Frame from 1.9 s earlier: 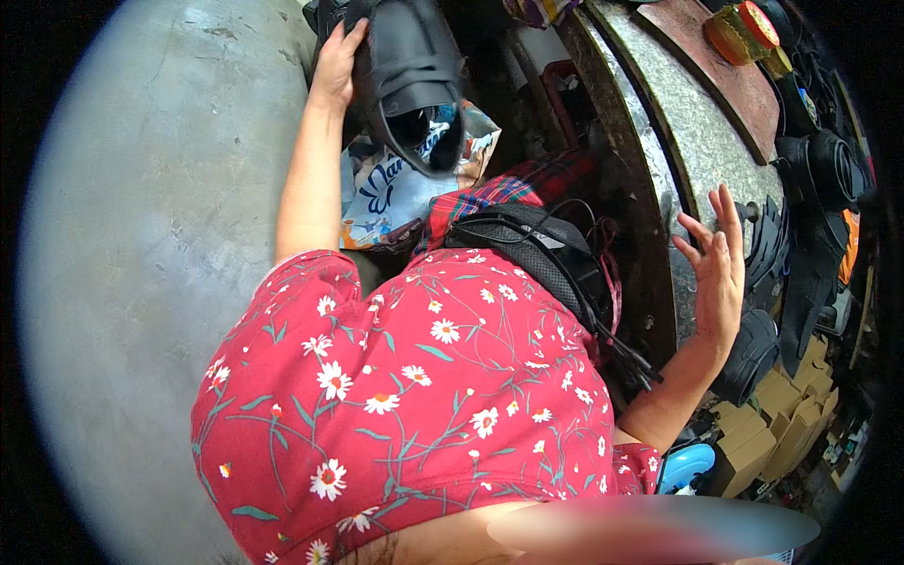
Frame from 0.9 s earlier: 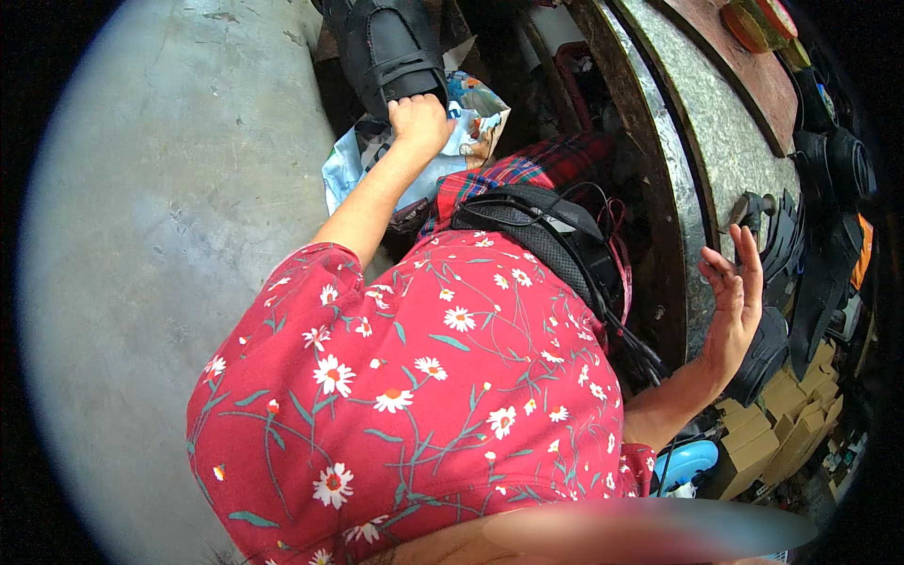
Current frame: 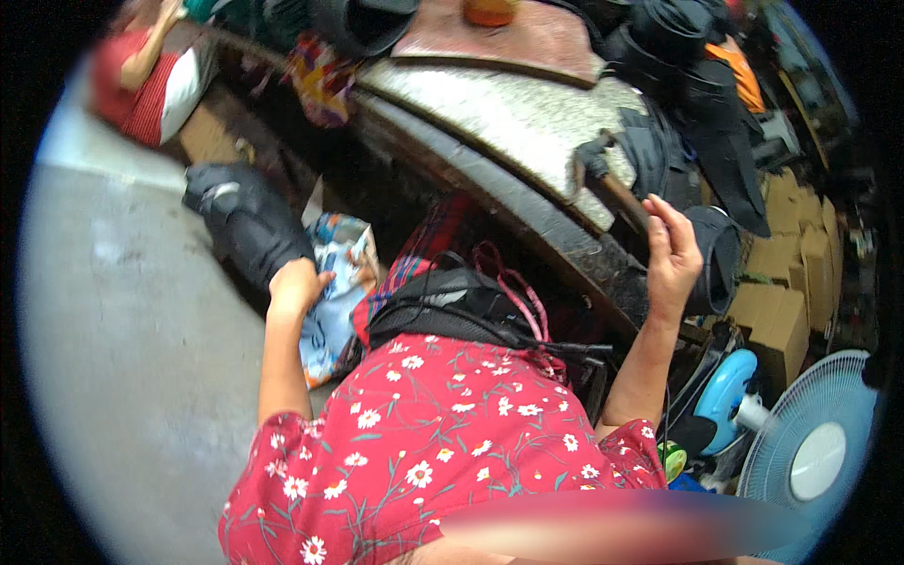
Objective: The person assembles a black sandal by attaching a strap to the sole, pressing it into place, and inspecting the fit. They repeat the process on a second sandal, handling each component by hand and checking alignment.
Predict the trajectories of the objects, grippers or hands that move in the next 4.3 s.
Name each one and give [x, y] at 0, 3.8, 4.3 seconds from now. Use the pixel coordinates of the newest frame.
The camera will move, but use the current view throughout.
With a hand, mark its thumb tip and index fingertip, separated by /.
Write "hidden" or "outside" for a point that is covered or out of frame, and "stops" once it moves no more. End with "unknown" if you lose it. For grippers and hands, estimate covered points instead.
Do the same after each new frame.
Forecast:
left hand: [332, 278]/[307, 278] [564, 284]/[603, 206] [484, 156]/[493, 145]

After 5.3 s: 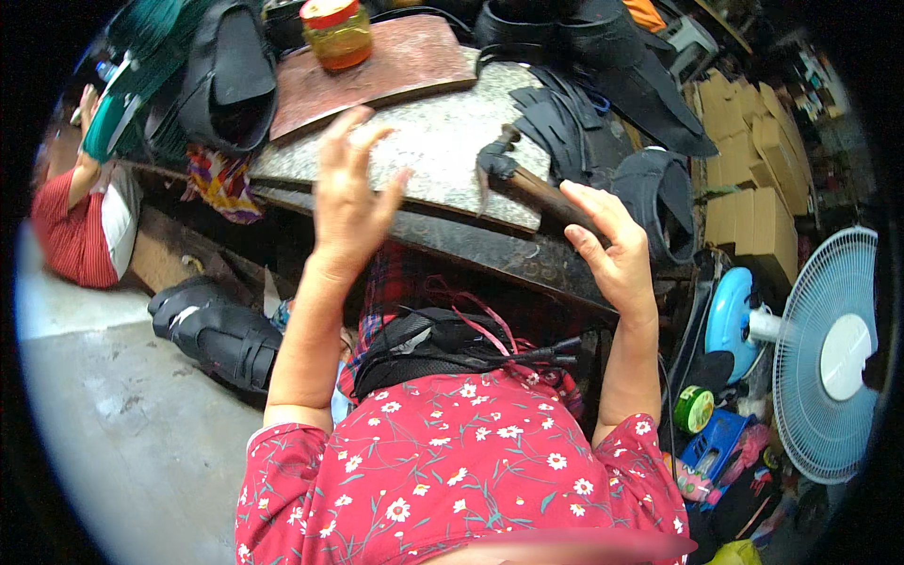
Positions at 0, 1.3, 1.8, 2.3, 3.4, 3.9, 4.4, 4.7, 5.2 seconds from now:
black shoe upper with red mark: [633, 78] [633, 78] [633, 78] [627, 41] [416, 107] stops
bunch of black straps: [423, 9] [423, 9] [423, 9] [423, 9] [423, 9] [475, 31] [518, 55] [532, 120] [534, 82]
left hand: [387, 165]/[379, 131] [385, 128]/[371, 105] [378, 130]/[368, 117] [373, 126]/[365, 117] [370, 146]/[383, 103] [372, 157]/[381, 106] [368, 153]/[377, 103] stops
right hand: [566, 230]/[569, 189] [541, 169]/[533, 147] [503, 80]/[503, 49] [641, 31]/[652, 26] [469, 14]/[470, 12] [424, 8]/[429, 5] [540, 58]/[545, 44] [544, 136]/[558, 130] [533, 90]/[549, 87]

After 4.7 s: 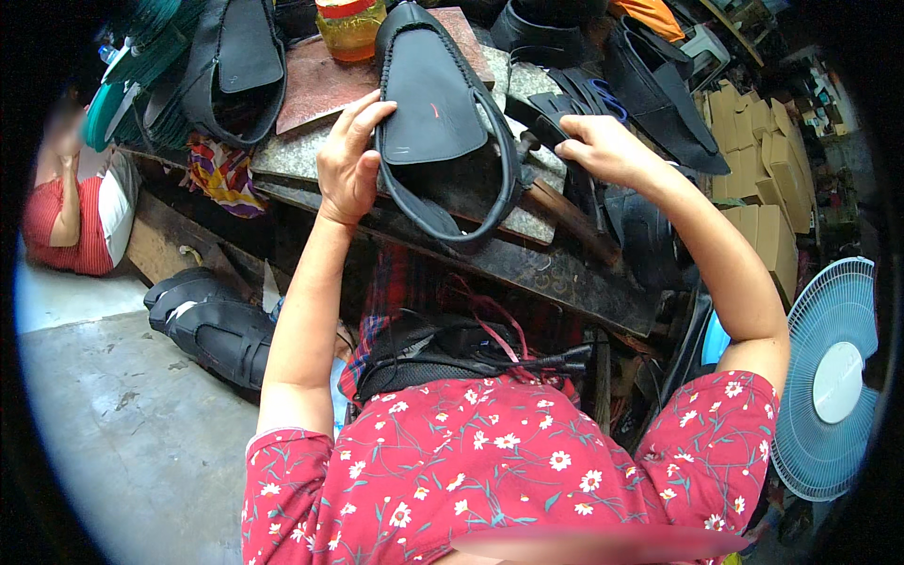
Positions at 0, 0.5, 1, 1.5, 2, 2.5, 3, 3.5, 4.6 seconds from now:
black shoe upper with red mark: [438, 117] [434, 109] [428, 111] [423, 108] [436, 115] [441, 117] [454, 112] hidden [447, 105]
bunch of black straps: [551, 127] [554, 87] [586, 93] [529, 91] [548, 118] [553, 121] [544, 110] [536, 108] [549, 131]
right hand: [562, 145]/[576, 140] [553, 96]/[569, 95] [585, 86]/[590, 92] [527, 116]/[548, 89] [574, 144]/[556, 110] [581, 118]/[590, 104] [573, 154]/[560, 136] [543, 157]/[550, 135] [612, 169]/[613, 161]

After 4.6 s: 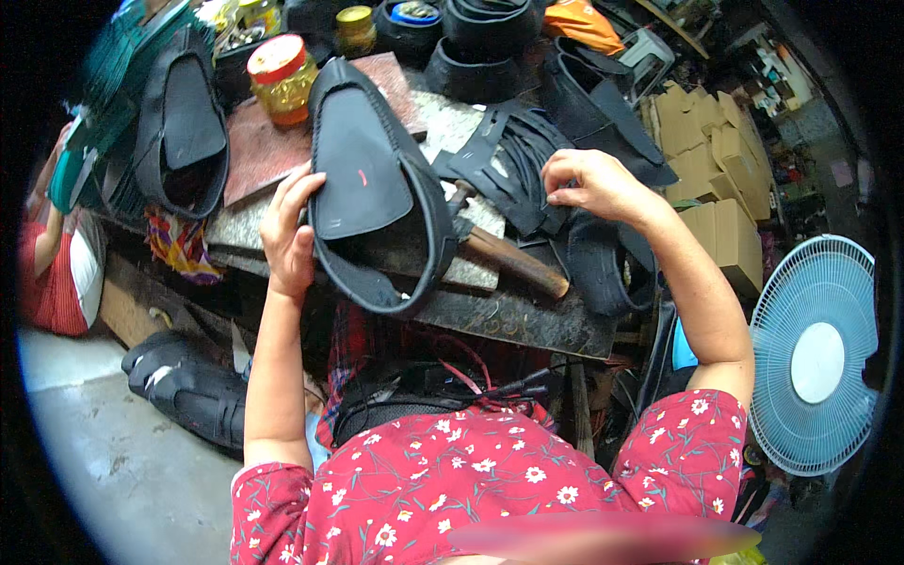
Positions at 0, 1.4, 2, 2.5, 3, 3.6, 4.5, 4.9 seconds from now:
black shoe upper with red mark: [367, 181] [337, 215] [337, 215] [337, 215] [337, 215] [337, 215] [388, 210] [415, 241]
black slotted strap: hidden hidden hidden [529, 157] [522, 181] [501, 206] [426, 323] [513, 222]
left hand: [309, 230]/[321, 173] [316, 224]/[302, 160] [311, 202]/[299, 154] [313, 195]/[307, 145] [453, 255]/[445, 222] [463, 234]/[453, 216] [311, 209]/[352, 203] [374, 196]/[402, 178]
right hand: [555, 199]/[556, 191] [524, 142]/[533, 139] [497, 191]/[516, 164] [521, 155]/[514, 147] [532, 162]/[515, 149] [530, 185]/[530, 170] [449, 326]/[432, 301] [530, 220]/[505, 213]

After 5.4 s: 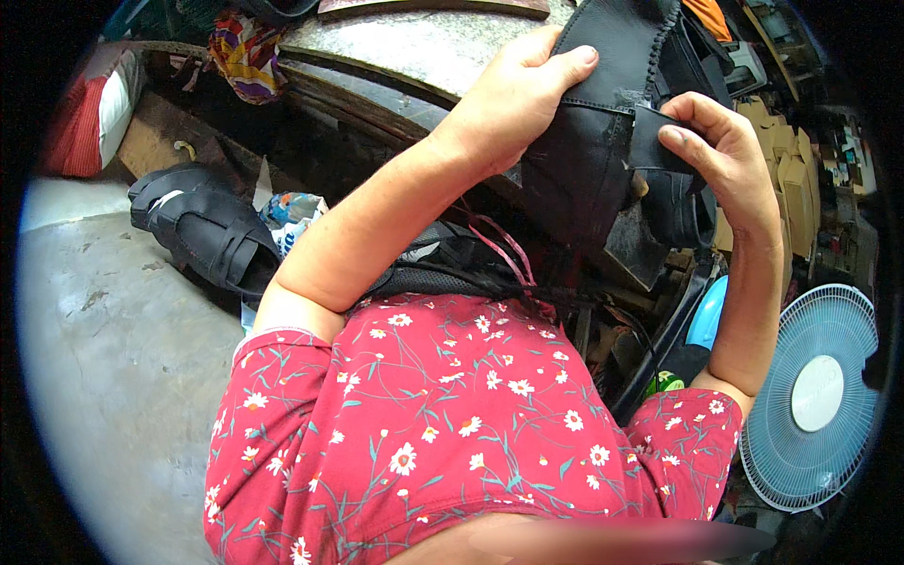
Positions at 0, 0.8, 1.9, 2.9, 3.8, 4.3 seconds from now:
black shoe upper with red mark: [600, 106] [618, 90] [616, 96] [600, 104] [609, 118] [604, 113]
black slotted strap: [664, 144] [669, 97] [660, 98] [655, 90] [649, 166] [645, 158]
left hand: [594, 55]/[603, 59] [623, 82]/[624, 67] [619, 100]/[604, 78] [596, 53]/[582, 38] [605, 93]/[611, 74] [592, 93]/[596, 71]
right hand: [663, 123]/[656, 123] [669, 79]/[664, 78] [666, 84]/[658, 73] [667, 73]/[649, 59] [647, 147]/[657, 159] [637, 137]/[642, 148]

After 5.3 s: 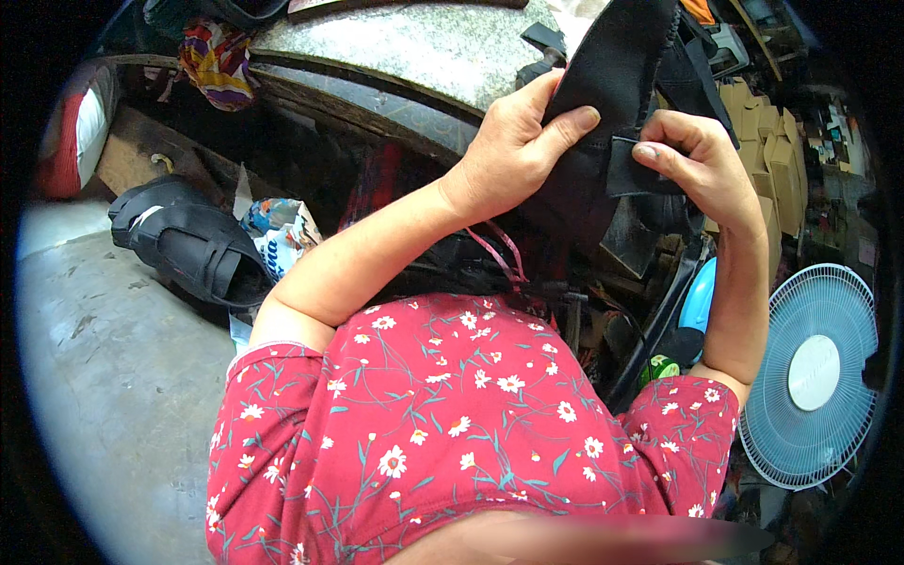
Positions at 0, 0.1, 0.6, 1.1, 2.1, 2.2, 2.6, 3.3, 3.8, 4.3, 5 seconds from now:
black shoe upper with red mark: [600, 120] [604, 127] [601, 131] [592, 123] [587, 121] [585, 120] [581, 123] [563, 124] [544, 122] [547, 110] [518, 80]
black slotted strap: [641, 169] [644, 173] [647, 169] [633, 142] [626, 144] [624, 143] [622, 137] [610, 136] [590, 131] [593, 134] [575, 79]
left hand: [592, 118]/[598, 91] [594, 122]/[600, 95] [591, 114]/[598, 94] [589, 95]/[594, 82] [585, 91]/[586, 80] [584, 94]/[585, 77] [579, 89]/[579, 78] [583, 94]/[577, 81] [572, 123]/[563, 83] [570, 123]/[563, 86] [526, 67]/[511, 40]
right hand: [632, 149]/[644, 158] [633, 154]/[646, 160] [638, 151]/[650, 157] [627, 123]/[645, 133] [618, 127]/[634, 131] [615, 125]/[633, 132] [611, 122]/[626, 128] [595, 116]/[617, 124] [577, 110]/[595, 113] [576, 114]/[607, 125] [547, 108]/[547, 128]

